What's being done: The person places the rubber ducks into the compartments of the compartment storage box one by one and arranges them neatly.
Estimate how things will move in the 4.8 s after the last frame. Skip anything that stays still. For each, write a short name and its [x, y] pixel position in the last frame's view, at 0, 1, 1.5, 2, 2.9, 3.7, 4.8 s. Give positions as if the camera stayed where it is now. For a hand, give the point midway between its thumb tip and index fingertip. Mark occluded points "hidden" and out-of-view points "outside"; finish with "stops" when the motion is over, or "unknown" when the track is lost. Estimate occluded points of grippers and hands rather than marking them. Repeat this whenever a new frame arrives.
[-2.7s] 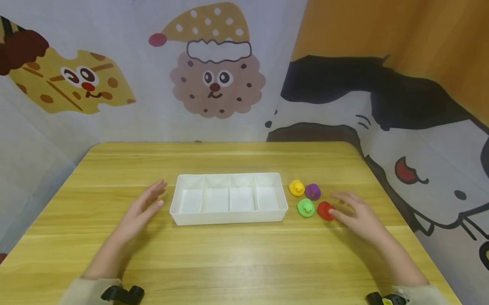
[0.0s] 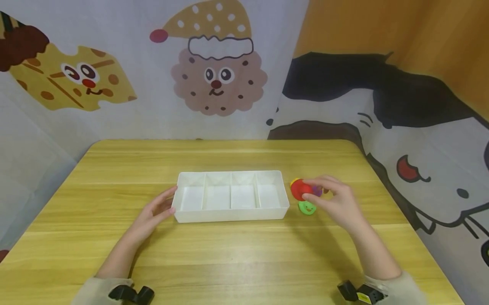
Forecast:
red rubber duck: [301, 190] [251, 184] [226, 184] [207, 187] [193, 190] [193, 194] [193, 197]
right hand: [306, 190] [253, 184] [226, 184] [206, 187] [190, 189] [189, 194] [188, 197]

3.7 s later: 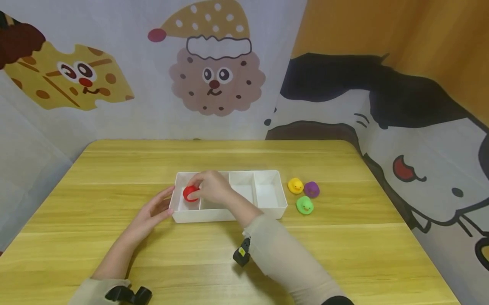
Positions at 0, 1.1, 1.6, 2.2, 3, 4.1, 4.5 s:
right hand: [187, 193] [186, 197] [186, 196] [194, 186] [230, 193] [294, 204] [306, 205]

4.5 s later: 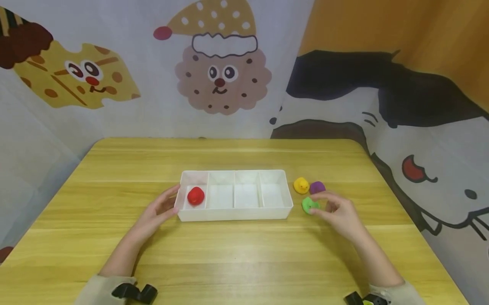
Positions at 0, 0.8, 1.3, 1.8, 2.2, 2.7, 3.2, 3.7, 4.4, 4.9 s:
green rubber duck: [310, 205] [310, 205] [311, 205] [312, 204] [311, 201] [304, 196] [288, 189] [268, 184] [241, 183] [228, 184]
right hand: [313, 205] [315, 204] [315, 204] [316, 203] [316, 202] [309, 196] [293, 189] [271, 184] [242, 182] [228, 182]

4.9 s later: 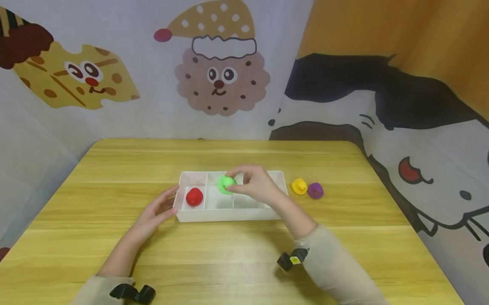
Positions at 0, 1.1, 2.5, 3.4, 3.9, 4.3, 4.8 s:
green rubber duck: [227, 185] [222, 193] [220, 197] stops
right hand: [227, 183] [220, 191] [218, 196] [221, 190] [229, 187] [244, 186] [271, 187]

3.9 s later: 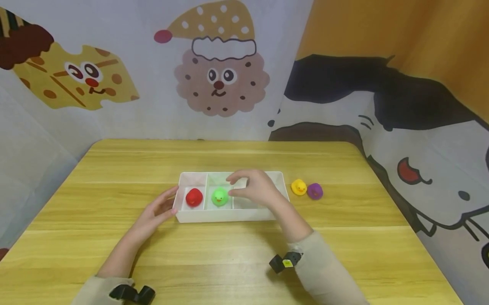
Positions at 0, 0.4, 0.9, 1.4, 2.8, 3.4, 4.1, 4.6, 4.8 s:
right hand: [229, 187] [243, 187] [271, 188] [294, 191] [320, 187] [319, 189] [322, 188] [322, 185] [322, 184]

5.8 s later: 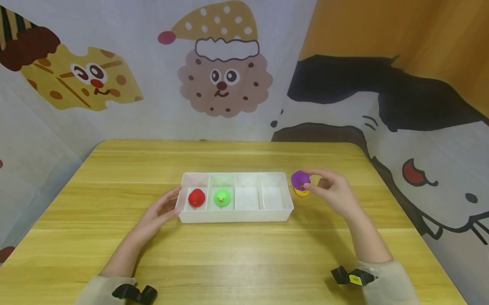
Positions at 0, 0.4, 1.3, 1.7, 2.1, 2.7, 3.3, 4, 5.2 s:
purple rubber duck: [300, 180] [288, 180] [262, 181] [256, 184] [251, 187] [249, 192] stops
right hand: [306, 179] [293, 180] [265, 182] [259, 184] [254, 188] [250, 191] [248, 195] [248, 195] [278, 179]

